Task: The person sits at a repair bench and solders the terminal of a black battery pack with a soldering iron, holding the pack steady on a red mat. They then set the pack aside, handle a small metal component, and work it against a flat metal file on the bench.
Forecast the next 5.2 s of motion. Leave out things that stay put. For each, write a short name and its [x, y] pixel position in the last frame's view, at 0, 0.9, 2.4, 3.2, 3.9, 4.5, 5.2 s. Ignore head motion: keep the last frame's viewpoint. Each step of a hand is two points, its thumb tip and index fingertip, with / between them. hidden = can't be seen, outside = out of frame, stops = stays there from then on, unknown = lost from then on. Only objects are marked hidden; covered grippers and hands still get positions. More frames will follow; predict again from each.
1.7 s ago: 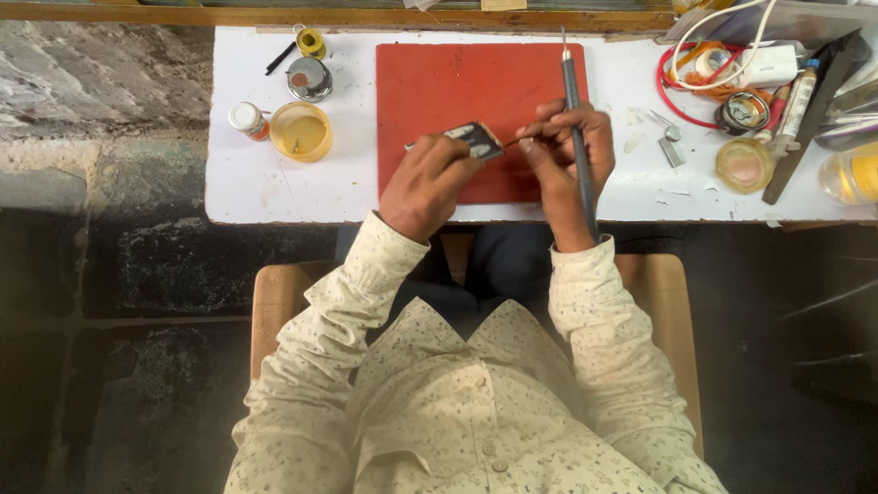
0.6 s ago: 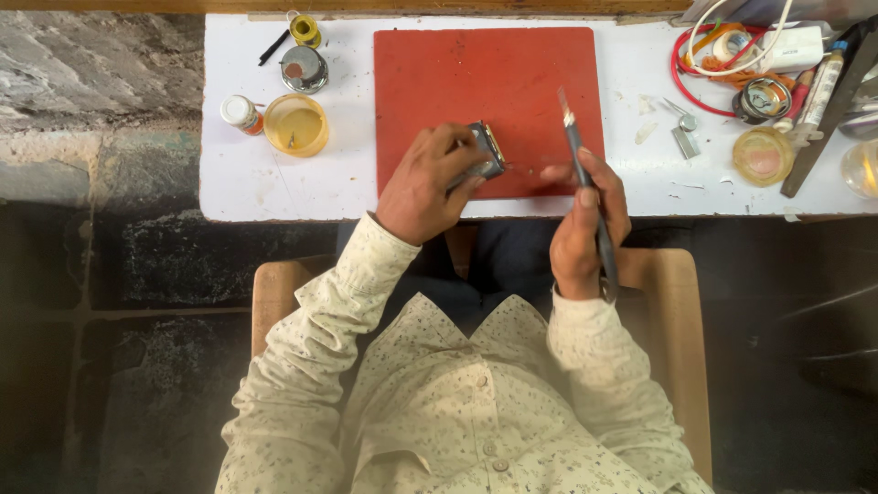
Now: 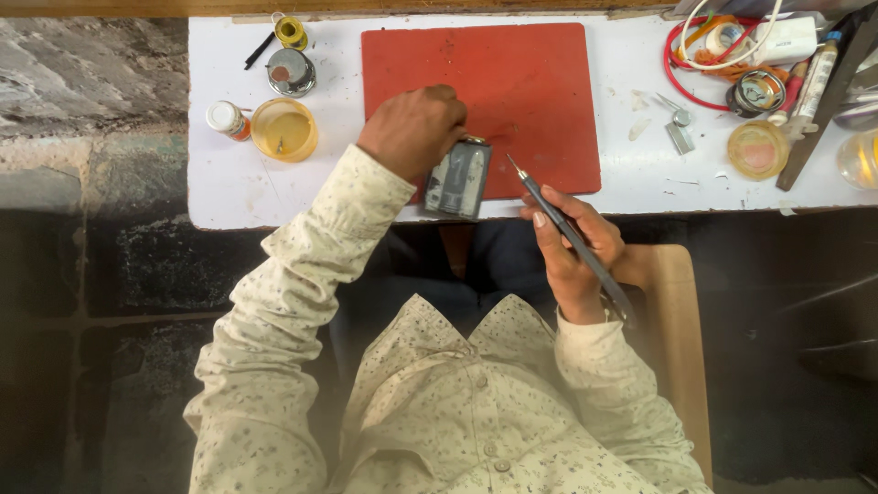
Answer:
dark grey soldering iron: [568, 233] [565, 190] [569, 174] [570, 173] [570, 172] [581, 161] [574, 174]
right hand: [539, 211]/[545, 189] [520, 168]/[517, 151] [520, 158]/[515, 144] [519, 160]/[514, 144] [518, 159]/[511, 144] [530, 150]/[528, 135] [521, 158]/[516, 145]

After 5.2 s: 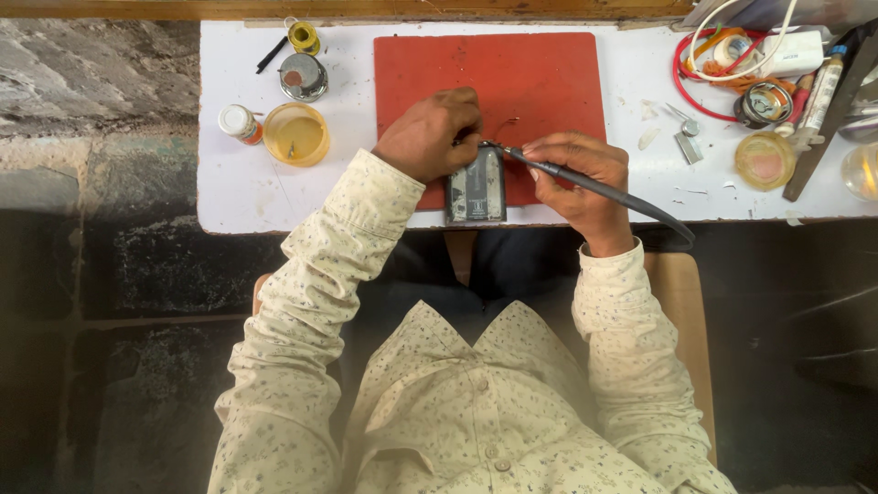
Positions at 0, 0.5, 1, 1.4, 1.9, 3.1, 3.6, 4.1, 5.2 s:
dark grey soldering iron: [587, 182] [589, 185] [588, 184] [589, 182] [588, 180] [601, 172] [592, 179] [568, 168] [567, 161]
left hand: [473, 136]/[465, 135] [474, 136]/[464, 136] [474, 137]/[464, 134] [475, 137]/[463, 135] [474, 136]/[464, 136] [465, 126]/[459, 126] [446, 137]/[447, 130] stops
right hand: [534, 166]/[530, 152] [532, 166]/[527, 153] [533, 165]/[528, 153] [533, 164]/[531, 151] [532, 165]/[528, 151] [550, 156]/[551, 140] [539, 166]/[537, 151] [509, 158]/[505, 145] [510, 155]/[502, 144]

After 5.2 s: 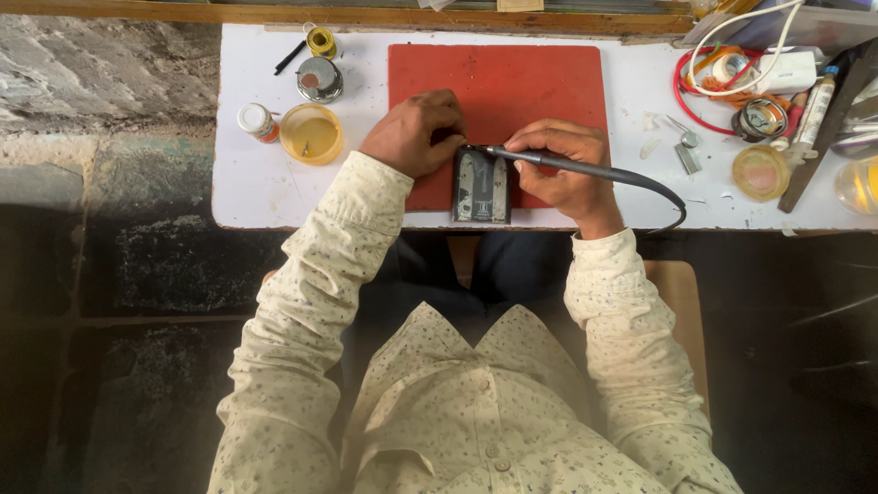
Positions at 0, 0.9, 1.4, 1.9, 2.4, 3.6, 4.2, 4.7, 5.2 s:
black battery pack: [481, 185] [486, 185] [487, 185] [491, 184] [504, 161] [514, 154] stops
dark grey soldering iron: [573, 166] [572, 160] [573, 157] [528, 218] [525, 198] [518, 200] [594, 176] [597, 166] [596, 165]
thin battery circuit strip: [481, 147] [481, 146] [479, 145] [495, 144] [512, 124] [524, 114] stops
left hand: [458, 140]/[455, 135] [458, 145]/[459, 135] [458, 143]/[458, 135] [450, 129]/[447, 123] [466, 110]/[461, 105] [488, 106]/[492, 110] stops
right hand: [518, 159]/[511, 148] [514, 157]/[507, 148] [516, 154]/[510, 142] [480, 205]/[503, 174] [478, 189]/[518, 160] [475, 187]/[508, 169] [566, 145]/[568, 121] [550, 143]/[551, 130] [548, 140]/[547, 126]

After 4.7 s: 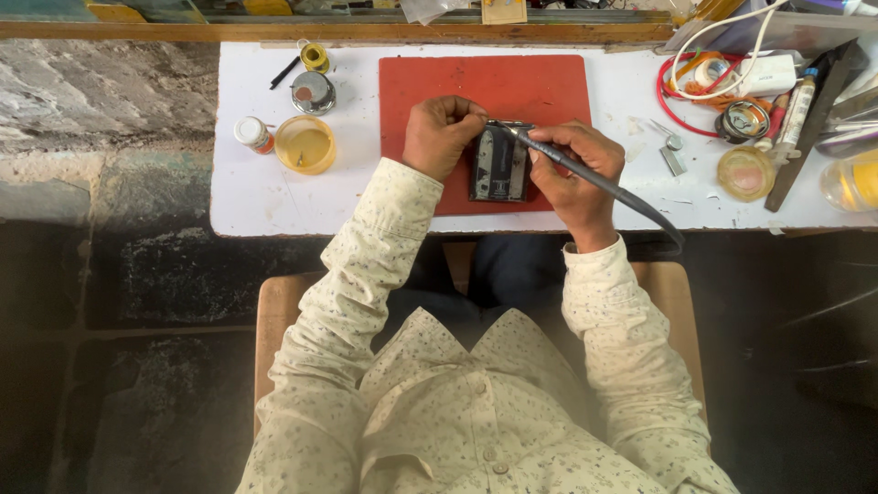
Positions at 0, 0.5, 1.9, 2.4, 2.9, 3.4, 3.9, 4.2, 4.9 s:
right hand: [534, 148]/[535, 136] [531, 145]/[531, 131] [527, 145]/[524, 127] stops

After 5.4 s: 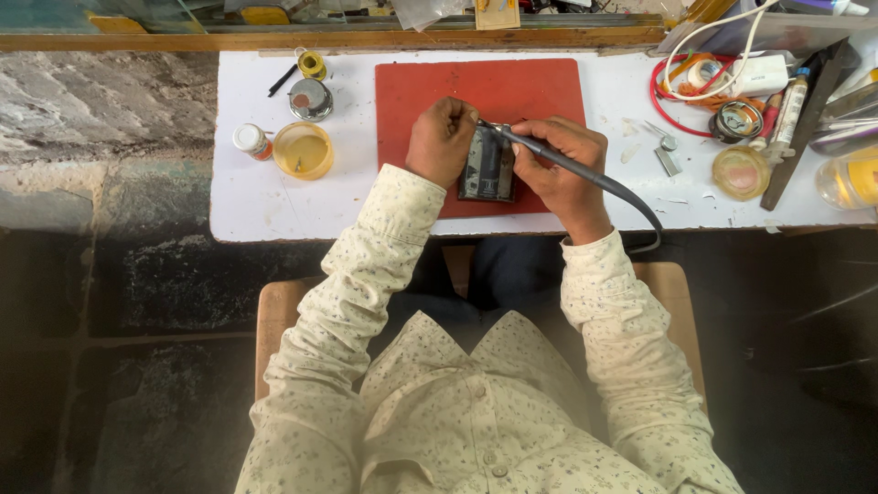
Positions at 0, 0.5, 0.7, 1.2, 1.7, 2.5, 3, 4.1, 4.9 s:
black battery pack: [487, 162] [486, 162] [486, 163] [488, 163] [489, 166] [489, 166] [487, 167] [470, 140] [214, 80]
dark grey soldering iron: [565, 162] [564, 163] [564, 165] [580, 166] [580, 162] [580, 168] [604, 170] [614, 168] [612, 165]
thin battery circuit strip: [499, 123] [498, 124] [498, 125] [496, 124] [493, 120] [510, 123] [554, 101] [565, 96] [560, 97]
left hand: [473, 113]/[473, 118] [473, 112]/[472, 115] [472, 113]/[471, 116] [471, 113]/[470, 115] [466, 103]/[466, 107] [481, 107]/[478, 109] [533, 185]/[459, 118] [446, 124]/[465, 114] [203, 50]/[199, 42]
right hand: [516, 141]/[514, 127] [516, 143]/[514, 128] [515, 145]/[517, 130] [538, 142]/[539, 130] [547, 133]/[551, 116] [531, 139]/[548, 118] [567, 123]/[586, 114] stops

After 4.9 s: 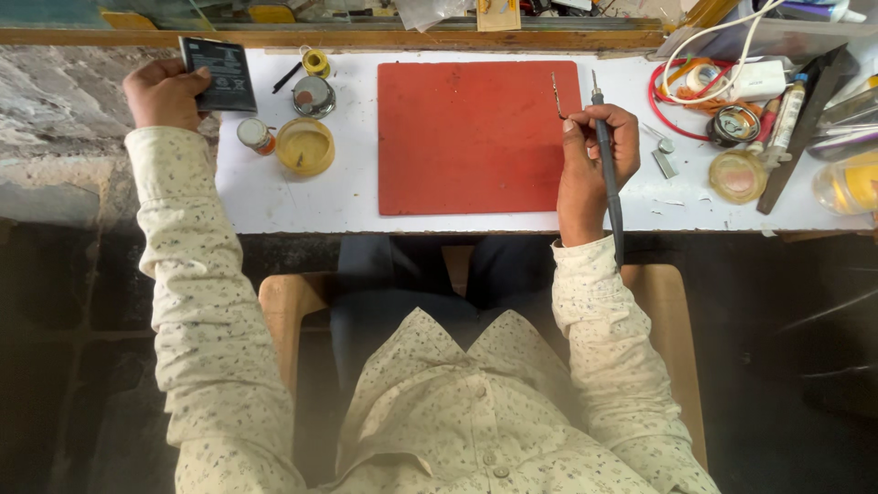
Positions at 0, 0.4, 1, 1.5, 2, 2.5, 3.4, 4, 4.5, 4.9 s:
black battery pack: [219, 75] [253, 82] stops
dark grey soldering iron: [608, 165] [605, 161] [614, 147] [606, 152] [602, 163] [597, 159] [563, 176] [559, 175] [589, 178] [608, 212]
thin battery circuit strip: [557, 97] [549, 98] [549, 105] [528, 124] [524, 115] [524, 148] [502, 161] [512, 159] stops
left hand: [210, 45]/[206, 38] [240, 58]/[234, 53] [509, 141]/[492, 110] [525, 118]/[515, 118] [533, 121]/[526, 116] [520, 160]/[522, 148] [490, 216]/[474, 169] [515, 218]/[505, 169] [523, 216]/[498, 161] [529, 224]/[500, 159]
right hand: [565, 121]/[586, 114] [559, 125]/[582, 116] [562, 128]/[589, 112] [547, 133]/[568, 120] [540, 135]/[561, 125] [537, 137]/[565, 122] [528, 143]/[545, 126] [528, 149]/[544, 128] [556, 129]/[570, 125] [583, 175]/[588, 166]

